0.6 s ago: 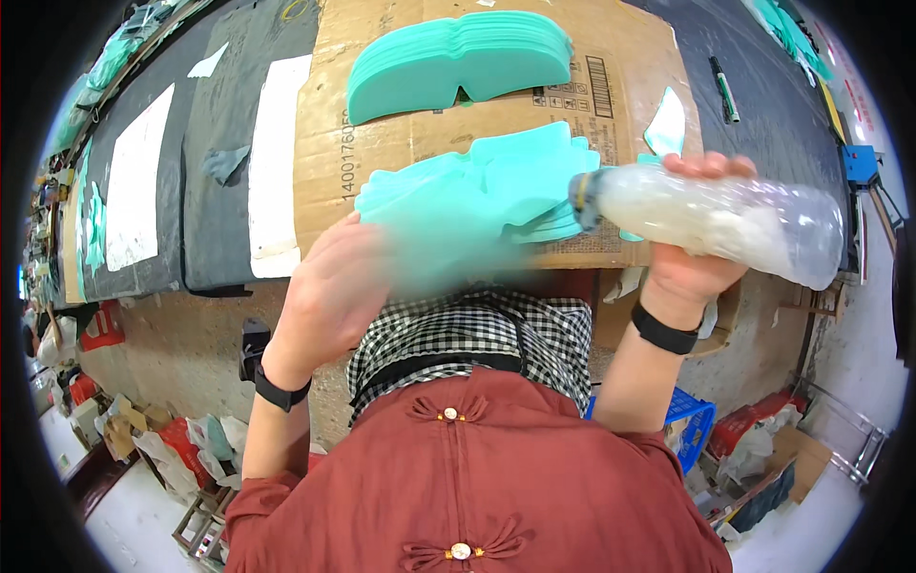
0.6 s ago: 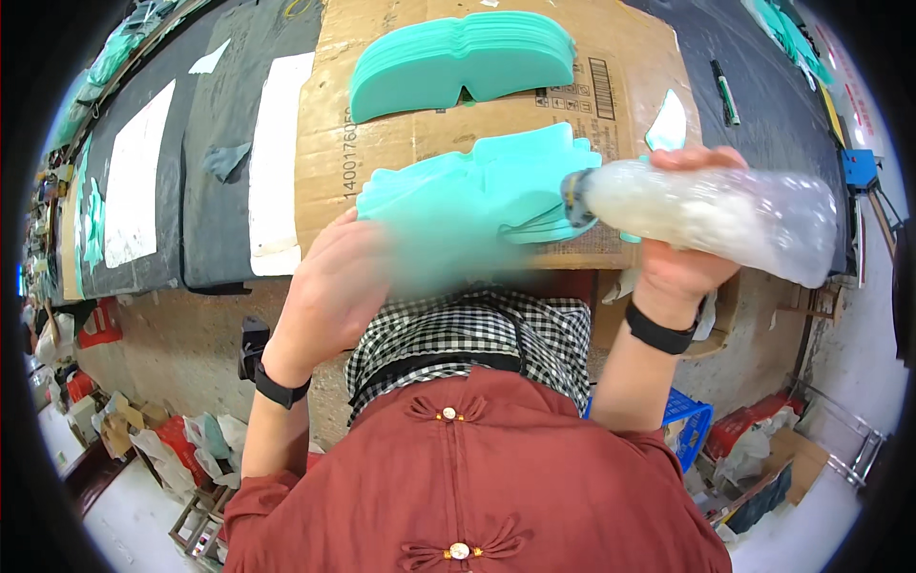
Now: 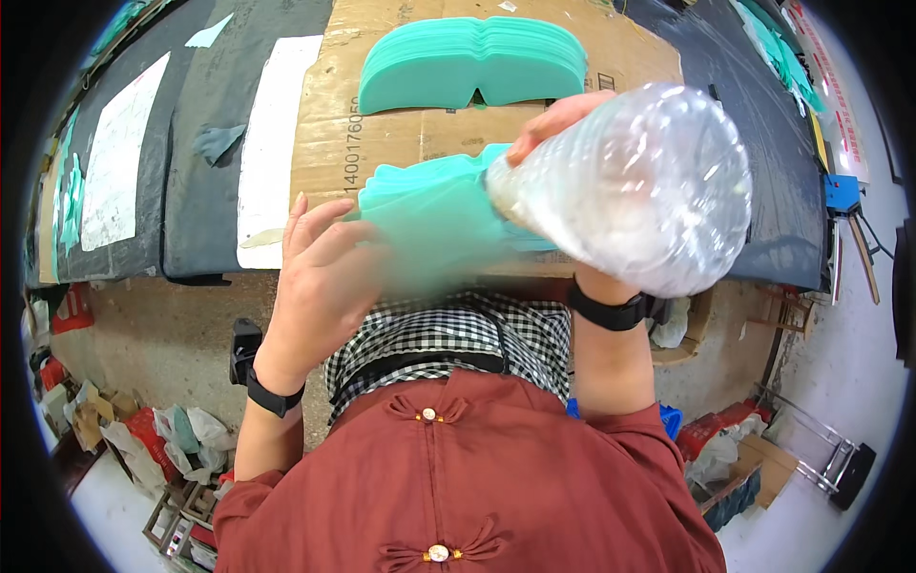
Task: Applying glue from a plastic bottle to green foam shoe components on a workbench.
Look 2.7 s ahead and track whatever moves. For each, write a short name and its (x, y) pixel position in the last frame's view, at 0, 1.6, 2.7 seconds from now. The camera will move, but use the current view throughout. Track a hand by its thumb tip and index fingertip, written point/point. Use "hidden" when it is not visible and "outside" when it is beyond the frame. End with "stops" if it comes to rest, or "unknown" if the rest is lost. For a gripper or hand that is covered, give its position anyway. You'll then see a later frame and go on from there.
clear plastic glue bottle: (627, 189) (634, 245) (669, 181)
green foam shoe piece: (455, 222) (437, 226) (460, 196)
left hand: (373, 271)/(391, 254) (298, 271)/(271, 226) (406, 240)/(391, 137)
right hand: (641, 158)/(583, 109) (657, 225)/(613, 176) (677, 167)/(669, 119)

